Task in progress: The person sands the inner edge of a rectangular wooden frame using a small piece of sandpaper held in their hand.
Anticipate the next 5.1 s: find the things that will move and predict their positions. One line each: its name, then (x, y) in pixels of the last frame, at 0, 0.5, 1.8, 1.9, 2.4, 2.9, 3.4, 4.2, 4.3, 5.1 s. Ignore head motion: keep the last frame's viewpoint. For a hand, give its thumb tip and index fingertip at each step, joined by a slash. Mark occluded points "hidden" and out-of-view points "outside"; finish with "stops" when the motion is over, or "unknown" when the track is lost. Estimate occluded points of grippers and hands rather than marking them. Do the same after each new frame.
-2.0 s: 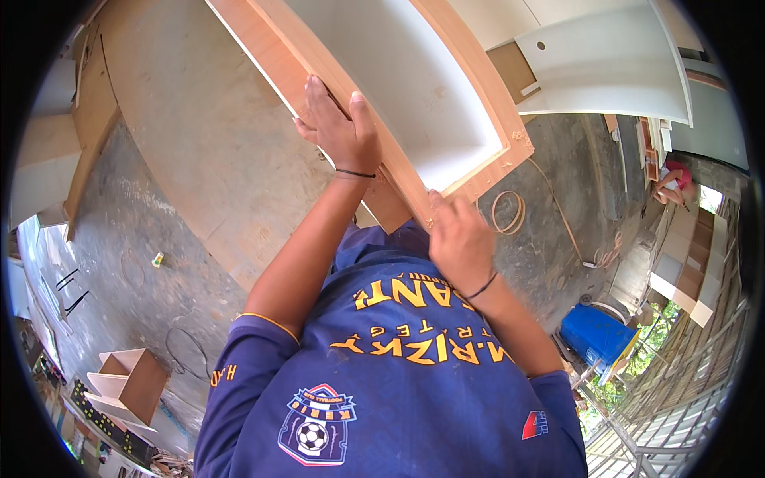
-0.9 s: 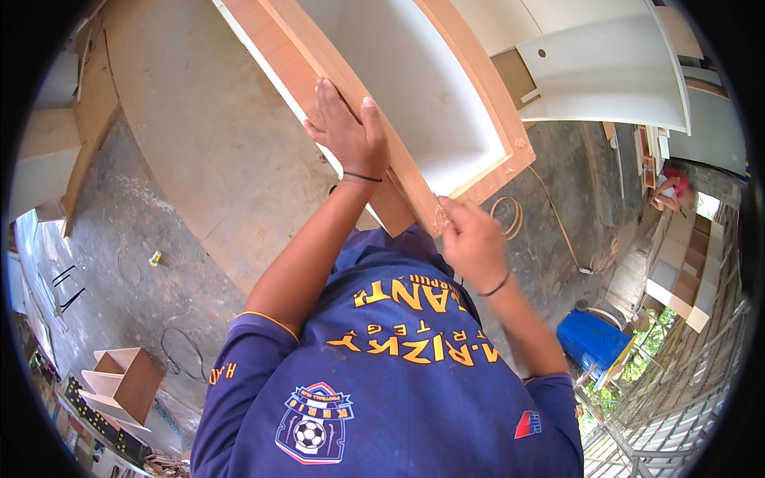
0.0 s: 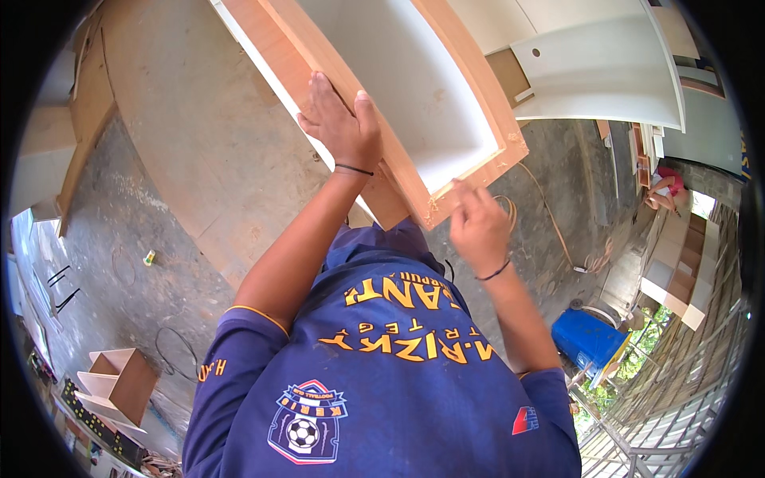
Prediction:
small flat metal scraper blade: (454, 183) (433, 193) (436, 190) (447, 183) (445, 191) (453, 179) (449, 179) (441, 180) (457, 173) (441, 182)
right hand: (460, 210)/(453, 183) (444, 217)/(439, 192) (453, 211)/(444, 187) (460, 205)/(453, 181) (458, 211)/(448, 188) (461, 197)/(454, 177) (446, 204)/(439, 185) (452, 202)/(449, 179) (459, 199)/(457, 175) (444, 206)/(442, 183)

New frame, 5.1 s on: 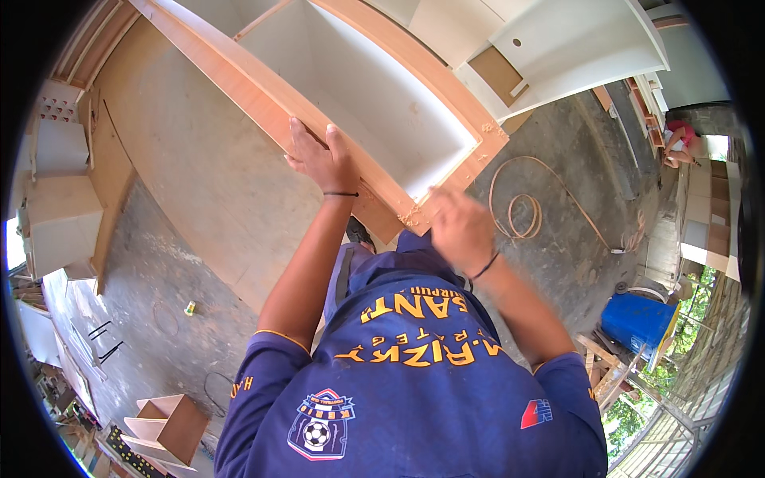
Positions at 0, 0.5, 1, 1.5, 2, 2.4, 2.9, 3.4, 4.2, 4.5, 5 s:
small flat metal scraper blade: (432, 190) (415, 203) (508, 200) (554, 176) (527, 125) (506, 97) (446, 92) (439, 110) (410, 89) (457, 132) (442, 119)
left hand: (331, 128)/(296, 120) (332, 132)/(294, 116) (438, 157)/(419, 132) (415, 111)/(408, 119) (447, 130)/(436, 139) (459, 139)/(445, 147) (473, 172)/(450, 167) (356, 187)/(354, 197) (351, 204)/(324, 217) (352, 207)/(325, 223) (351, 206)/(324, 226)
right hand: (440, 212)/(434, 191) (434, 223)/(425, 203) (508, 204)/(505, 186) (556, 187)/(551, 166) (534, 136)/(520, 114) (514, 108)/(495, 89) (463, 85)/(445, 84) (458, 108)/(443, 109) (443, 94)/(423, 94) (473, 126)/(455, 128) (460, 118)/(448, 115)

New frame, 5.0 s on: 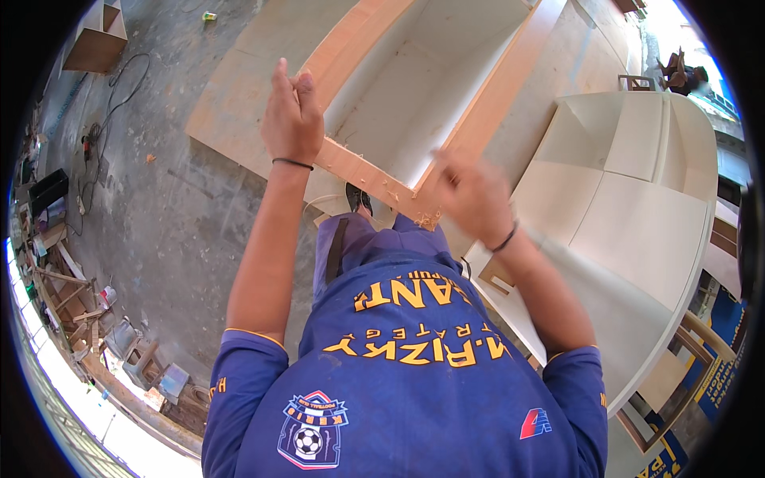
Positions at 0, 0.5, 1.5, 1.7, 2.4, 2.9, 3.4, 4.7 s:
small flat metal scraper blade: (435, 153) (450, 133) (451, 136) (420, 183) (477, 89) (474, 90) (470, 96) (411, 185)
left hand: (308, 76)/(286, 62) (315, 72)/(288, 62) (326, 72)/(293, 62) (326, 72)/(293, 61) (331, 71)/(297, 59) (337, 74)/(295, 58) (339, 76)/(295, 58) unknown
right hand: (443, 174)/(441, 160) (452, 163)/(447, 148) (460, 162)/(449, 146) (442, 193)/(430, 176) (488, 116)/(479, 99) (484, 121)/(474, 103) (487, 123)/(476, 106) (442, 193)/(430, 175)

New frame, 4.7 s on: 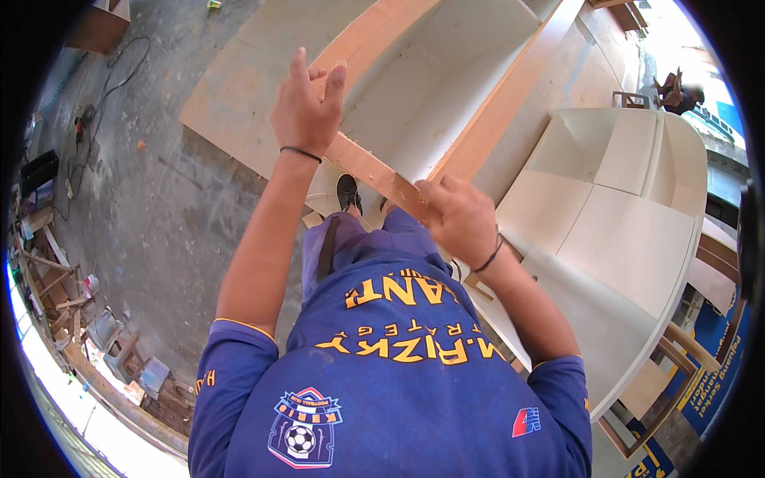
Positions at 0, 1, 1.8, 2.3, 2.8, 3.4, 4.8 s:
small flat metal scraper blade: (410, 185) (411, 187) (428, 174) (423, 183) (408, 180) (442, 151) (490, 155)
right hand: (441, 194)/(429, 176) (436, 204)/(428, 183) (441, 195)/(435, 171) (441, 202)/(433, 183) (435, 191)/(432, 181) (458, 186)/(447, 166) (490, 178)/(489, 160)

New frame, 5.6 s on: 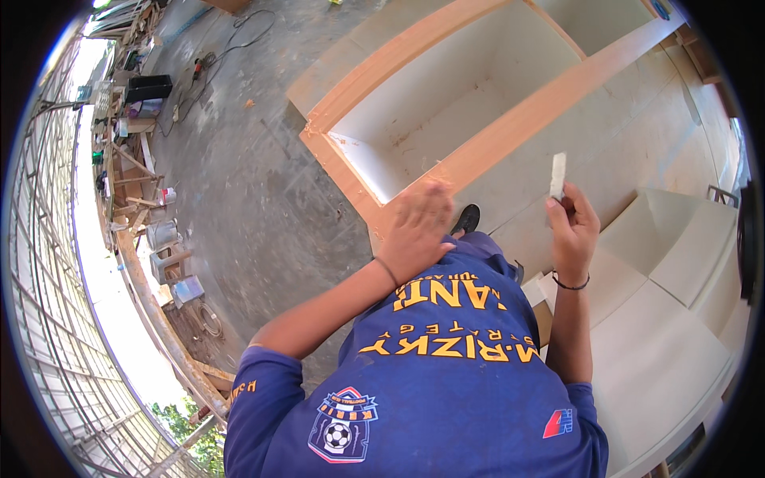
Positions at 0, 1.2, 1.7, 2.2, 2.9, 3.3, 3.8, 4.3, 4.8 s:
small flat metal scraper blade: (558, 178) (555, 88) (555, 82) (457, 179) (551, 86) (407, 203) (398, 212) (412, 196) (461, 159)
left hand: (450, 248)/(454, 207) (349, 164)/(326, 146) (332, 127)/(327, 116) (312, 133)/(313, 123) (310, 130)/(312, 123) (310, 129)/(312, 121) (312, 128)/(315, 120) stops
right hand: (552, 201)/(555, 184) (563, 99)/(559, 92) (557, 108)/(555, 98) (462, 204)/(455, 192) (531, 121)/(528, 107) (446, 202)/(435, 183) (434, 218)/(423, 198) (442, 199)/(433, 184) (471, 178)/(467, 165)

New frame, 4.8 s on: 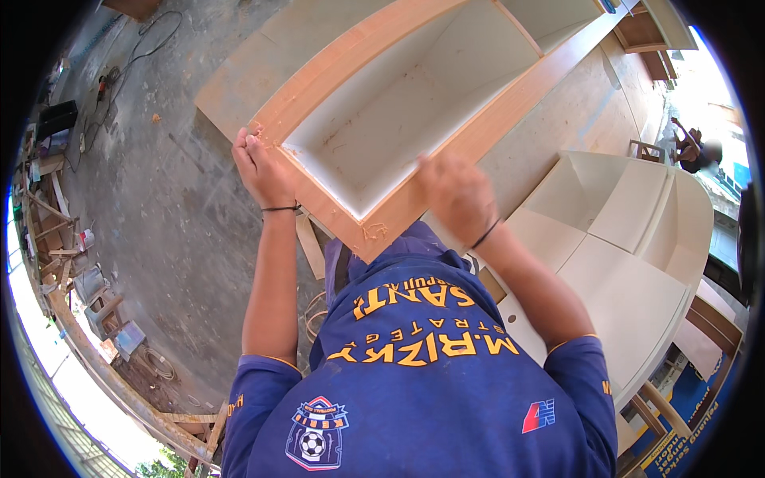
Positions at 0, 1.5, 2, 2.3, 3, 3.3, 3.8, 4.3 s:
small flat metal scraper blade: (421, 159) (440, 150) (386, 195) (404, 185) (409, 175) (422, 176) (437, 153) (376, 215)
left hand: (248, 138)/(250, 128) (259, 133)/(258, 122) stops
right hand: (433, 177)/(427, 164) (441, 179)/(428, 160) (418, 204)/(405, 186) (427, 199)/(415, 177) (440, 192)/(432, 177) (440, 192)/(433, 179) (442, 180)/(432, 162) (414, 215)/(400, 195)

